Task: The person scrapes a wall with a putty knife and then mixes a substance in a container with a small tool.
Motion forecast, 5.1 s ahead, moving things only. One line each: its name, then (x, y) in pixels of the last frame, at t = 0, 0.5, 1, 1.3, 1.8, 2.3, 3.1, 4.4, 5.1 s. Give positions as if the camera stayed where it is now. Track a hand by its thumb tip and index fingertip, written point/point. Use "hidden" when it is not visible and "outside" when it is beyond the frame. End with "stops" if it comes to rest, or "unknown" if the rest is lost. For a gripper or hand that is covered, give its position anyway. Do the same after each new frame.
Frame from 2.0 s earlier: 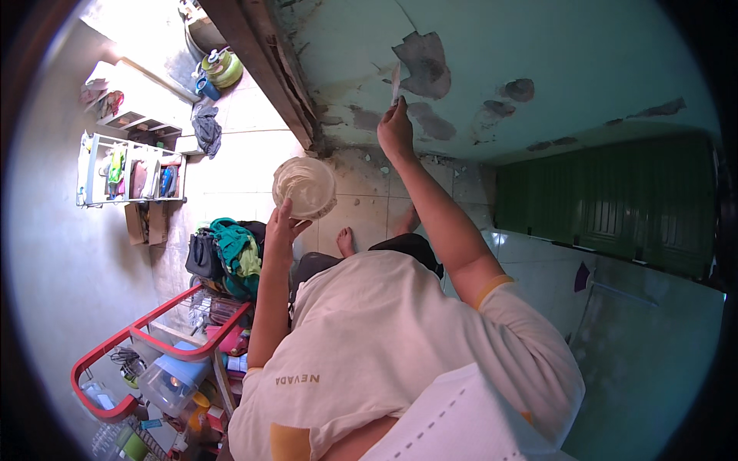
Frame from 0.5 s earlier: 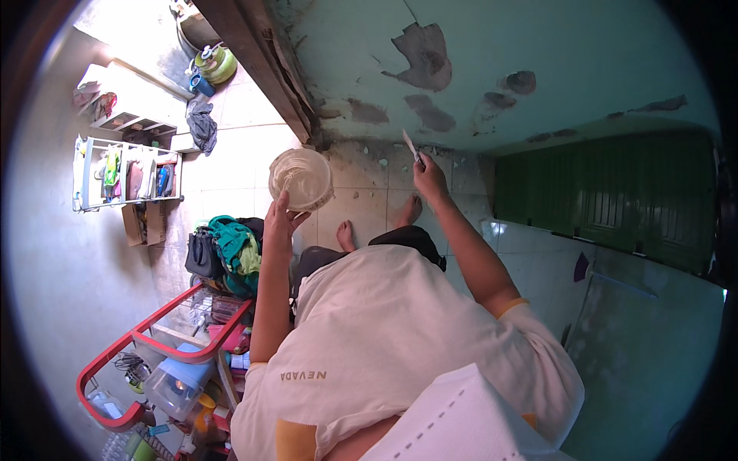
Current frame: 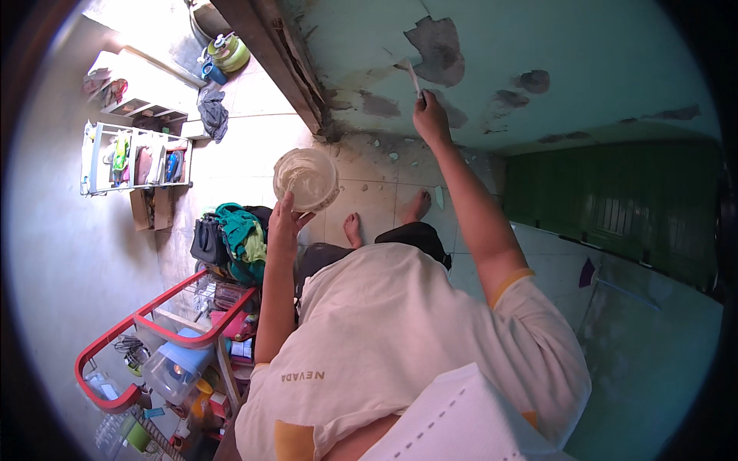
clear plastic tub of white putty: (306, 180) (307, 188) (308, 193) (306, 191) (307, 191) (310, 187) (312, 187) (321, 179) (280, 175)
metal putty knife: (415, 83) (409, 78) (409, 85) (397, 73) (424, 87) (420, 103) (416, 81) (453, 82) (478, 211)
left hand: (286, 192)/(299, 190) (289, 202)/(301, 200) (290, 206)/(303, 204) (288, 204)/(301, 201) (290, 204)/(300, 199) (293, 201)/(305, 198) (293, 201)/(305, 199) (303, 191)/(313, 190) (264, 188)/(278, 184)
right hand: (420, 101)/(423, 94) (410, 99)/(415, 92) (404, 99)/(410, 92) (393, 92)/(400, 85) (421, 101)/(420, 100) (423, 116)/(423, 114) (420, 95)/(422, 89) (456, 105)/(458, 99) (477, 221)/(479, 224)

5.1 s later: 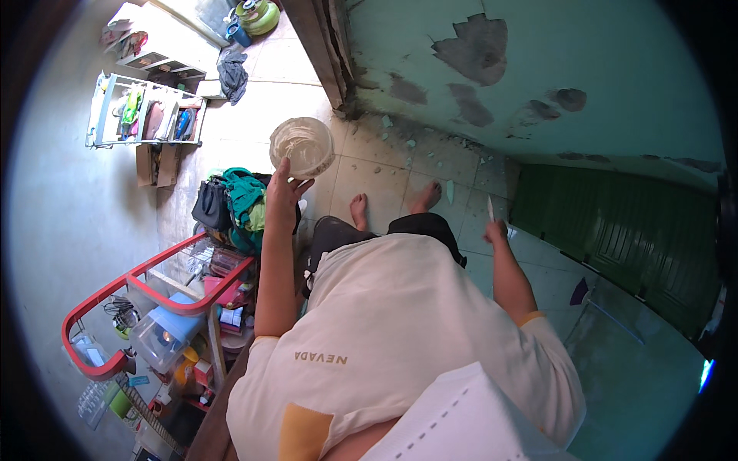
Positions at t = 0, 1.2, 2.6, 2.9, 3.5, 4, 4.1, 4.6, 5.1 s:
clear plastic tub of white putty: (302, 148) (341, 236) (448, 244) (436, 245) (427, 256) (437, 251) (441, 250) (433, 254) (428, 261)
metal putty knife: (490, 212) (478, 330) (521, 338) (536, 318) (540, 317) (538, 322) (537, 321) (540, 323) (546, 313)
left hand: (284, 159)/(297, 156) (339, 242)/(328, 239) (447, 248)/(427, 243) (437, 252)/(412, 249) (429, 261)/(413, 260) (438, 258)/(419, 255) (440, 258)/(422, 254) (434, 260)/(415, 258) (430, 267)/(413, 266)
right hand: (488, 223)/(489, 226) (461, 338)/(459, 342) (504, 344)/(504, 344) (521, 330)/(521, 329) (533, 322)/(530, 326) (530, 325)/(524, 329) (528, 326)/(523, 331) (533, 328)/(528, 333) (540, 319)/(537, 323)

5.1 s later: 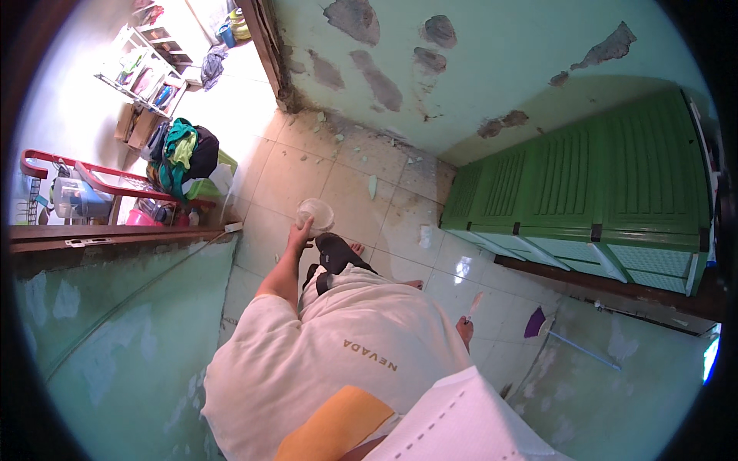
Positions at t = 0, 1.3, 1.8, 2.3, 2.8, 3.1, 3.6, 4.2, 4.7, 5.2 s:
clear plastic tub of white putty: (316, 216) (315, 208) (314, 206) (320, 200) (310, 213) (308, 214) (299, 224) (323, 247) (315, 234) (313, 222)
metal putty knife: (473, 308) (470, 313) (470, 311) (464, 315) (466, 312) (468, 303) (467, 295) (424, 256) (368, 237) (365, 236)
left hand: (313, 218)/(303, 224) (314, 211)/(303, 218) (312, 209)/(301, 217) (317, 203)/(308, 210) (309, 215)/(298, 223) (305, 217)/(296, 224) (296, 227)/(289, 235) (319, 254)/(320, 258) (314, 241)/(317, 242) (312, 228)/(318, 227)
right hand: (464, 315)/(462, 322) (461, 320)/(458, 328) (460, 318)/(457, 327) (456, 321)/(452, 330) (458, 319)/(454, 328) (460, 310)/(458, 319) (458, 305)/(457, 314) (425, 268)/(429, 275) (371, 248)/(378, 254) (365, 240)/(371, 246)

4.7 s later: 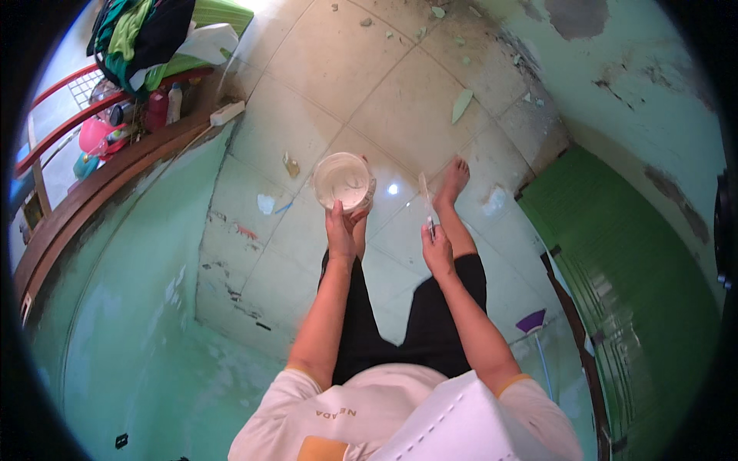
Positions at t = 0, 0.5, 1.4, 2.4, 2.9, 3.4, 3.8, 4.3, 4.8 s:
clear plastic tub of white putty: (344, 183) (347, 150) (335, 146) (234, 228) (276, 291) (320, 299) (399, 298) (430, 295) (401, 300)
metal putty knife: (428, 205) (423, 190) (442, 166) (481, 321) (408, 356) (415, 367) (444, 357) (469, 371) (503, 372)
left hand: (338, 203)/(343, 192) (341, 166)/(354, 157) (329, 164)/(329, 156) (226, 246)/(241, 229) (265, 312)/(278, 277) (305, 318)/(297, 283) (390, 320)/(364, 280) (423, 316)/(392, 282) (402, 318)/(378, 292)
right hand: (425, 231)/(431, 239) (421, 199)/(425, 208) (444, 182)/(446, 189) (473, 330)/(462, 331) (405, 354)/(394, 353) (413, 367)/(400, 367) (434, 363)/(425, 363) (465, 374)/(453, 374) (497, 375)/(487, 376)

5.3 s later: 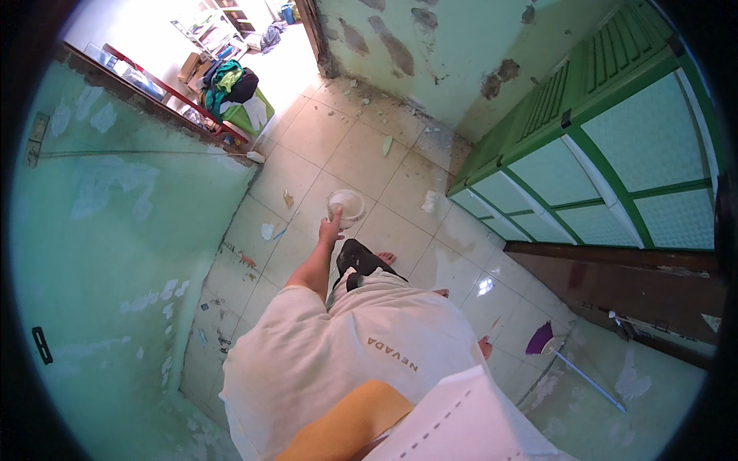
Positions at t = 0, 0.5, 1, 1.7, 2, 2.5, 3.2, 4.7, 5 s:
clear plastic tub of white putty: (346, 207) (336, 211) (337, 210) (347, 207) (403, 199) (520, 252) (491, 240) (372, 320) (384, 348)
metal putty knife: (490, 331) (487, 327) (491, 324) (488, 332) (483, 334) (478, 356) (497, 343) hidden (502, 260)
left hand: (340, 209)/(328, 219) (332, 212)/(321, 223) (332, 213)/(320, 223) (341, 210)/(335, 217) (392, 202)/(389, 202) (508, 248)/(507, 238) (484, 236)/(466, 228) (365, 337)/(370, 331) (379, 365)/(381, 356)
right hand: (488, 333)/(481, 345) (486, 330)/(478, 343) (488, 326)/(482, 339) (484, 331)/(479, 340) (477, 337)/(471, 344) (467, 361)/(457, 361) (488, 350)/(478, 354) (509, 276)/(512, 279) (506, 275)/(507, 277)

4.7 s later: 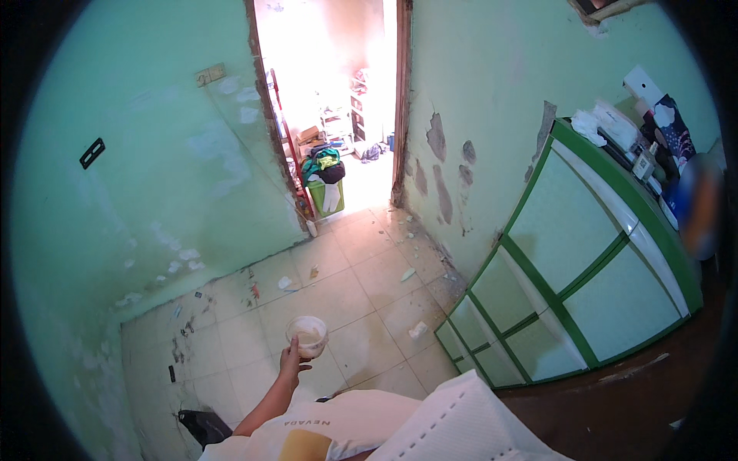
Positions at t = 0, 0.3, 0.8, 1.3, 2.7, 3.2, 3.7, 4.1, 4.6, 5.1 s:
clear plastic tub of white putty: (307, 337) (300, 363) (269, 418) (260, 444) (261, 432) (248, 414) (245, 435) outside outside outside
metal putty knife: hidden (449, 387) (439, 411) (422, 414) (410, 397) (378, 352) (300, 359) (268, 381) (228, 370) (199, 410)
left hand: (293, 338)/(299, 348) (287, 367)/(294, 374) (259, 427)/(270, 427) (250, 452)/(262, 451) (255, 443)/(259, 444) (244, 425)/(247, 429) (242, 444)/(250, 453) outside outside outside
right hand: (451, 407)/(453, 411) (446, 401)/(448, 406) (439, 421)/(446, 423) (424, 426)/(433, 425) (411, 408)/(419, 414) (380, 367)/(391, 369) (311, 371)/(320, 371) (278, 385)/(288, 383) (237, 374)/(244, 370) (201, 407)/(202, 401)

